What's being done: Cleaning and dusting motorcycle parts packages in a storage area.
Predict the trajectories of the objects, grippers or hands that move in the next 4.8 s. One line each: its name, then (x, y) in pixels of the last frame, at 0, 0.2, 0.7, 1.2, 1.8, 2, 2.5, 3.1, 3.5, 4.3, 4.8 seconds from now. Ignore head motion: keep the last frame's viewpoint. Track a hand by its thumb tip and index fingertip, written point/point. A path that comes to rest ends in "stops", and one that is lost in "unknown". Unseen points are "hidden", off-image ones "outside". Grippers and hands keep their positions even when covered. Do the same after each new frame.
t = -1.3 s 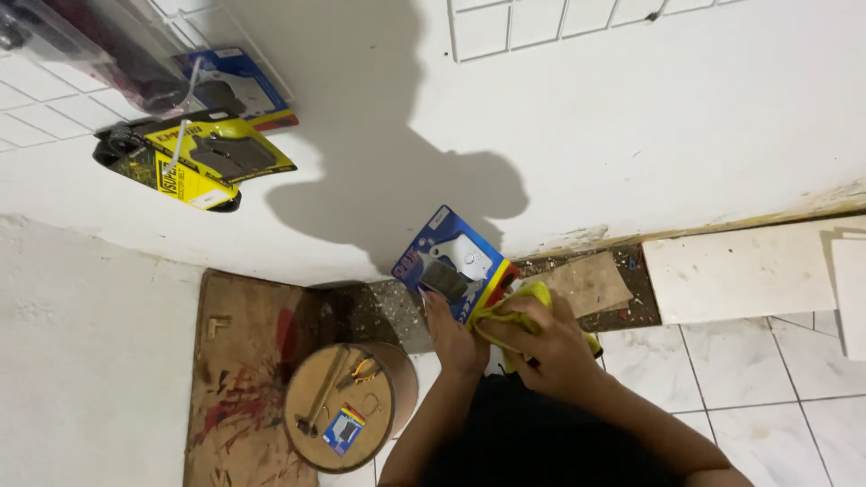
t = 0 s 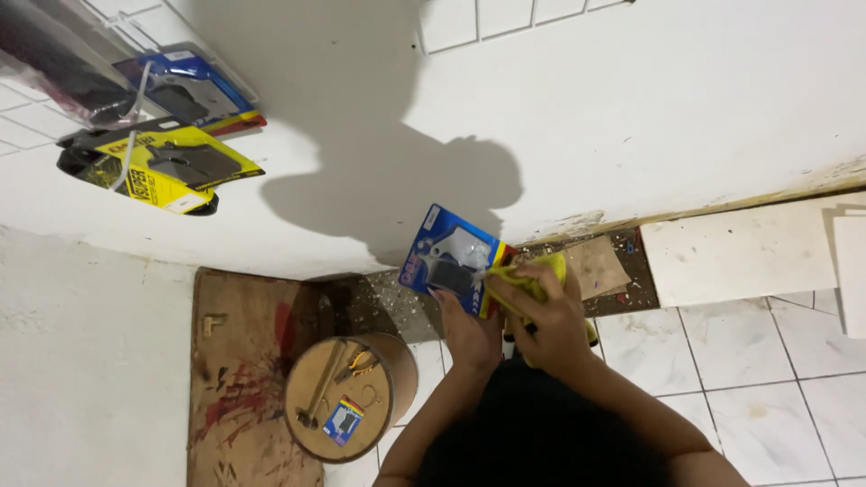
blue brake pad package: (456, 261) (459, 259) (459, 258) (452, 259) (462, 263) (470, 266) (474, 272) (461, 270) (470, 282) (451, 277) (476, 292)
yellow cleaning cloth: (532, 283) (519, 290) (520, 289) (547, 266) (544, 276) (552, 262) (554, 256) (533, 269) (534, 253) (525, 287) (541, 263)
left hand: (479, 287)/(458, 277) (434, 276)/(465, 266) (436, 277)/(470, 261) (491, 293)/(455, 268) (436, 275)/(468, 262) (442, 289)/(466, 275) (443, 284)/(464, 272) (423, 283)/(446, 276) (431, 289)/(461, 293) (411, 287)/(433, 286) (438, 295)/(462, 297)
right hand: (502, 302)/(485, 288) (490, 314)/(474, 303) (489, 316)/(469, 305) (524, 280)/(512, 266) (522, 290)/(515, 279) (524, 275)/(521, 267) (529, 262)/(525, 255) (510, 289)/(504, 279) (513, 262)/(505, 256) (503, 309)/(498, 297) (516, 277)/(511, 269)

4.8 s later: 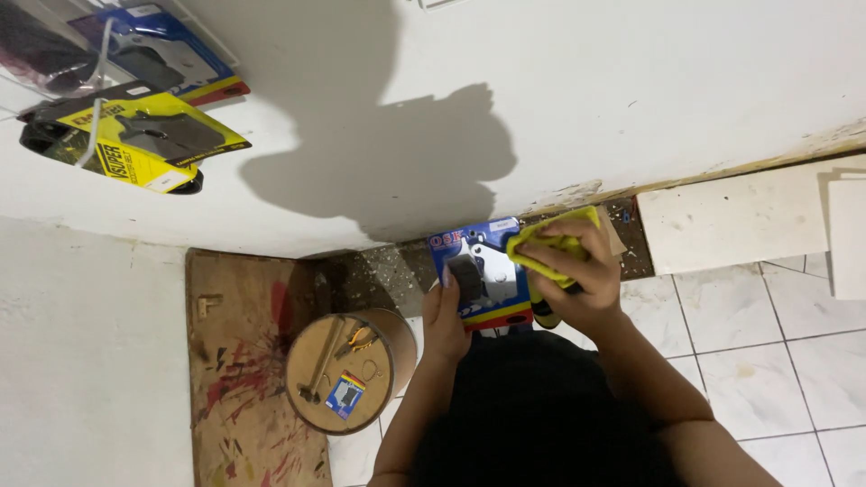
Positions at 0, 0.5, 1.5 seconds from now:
blue brake pad package: (482, 275) (486, 270) (483, 248)
left hand: (442, 278)/(467, 280) (447, 273)/(471, 274) (445, 260)/(472, 261)

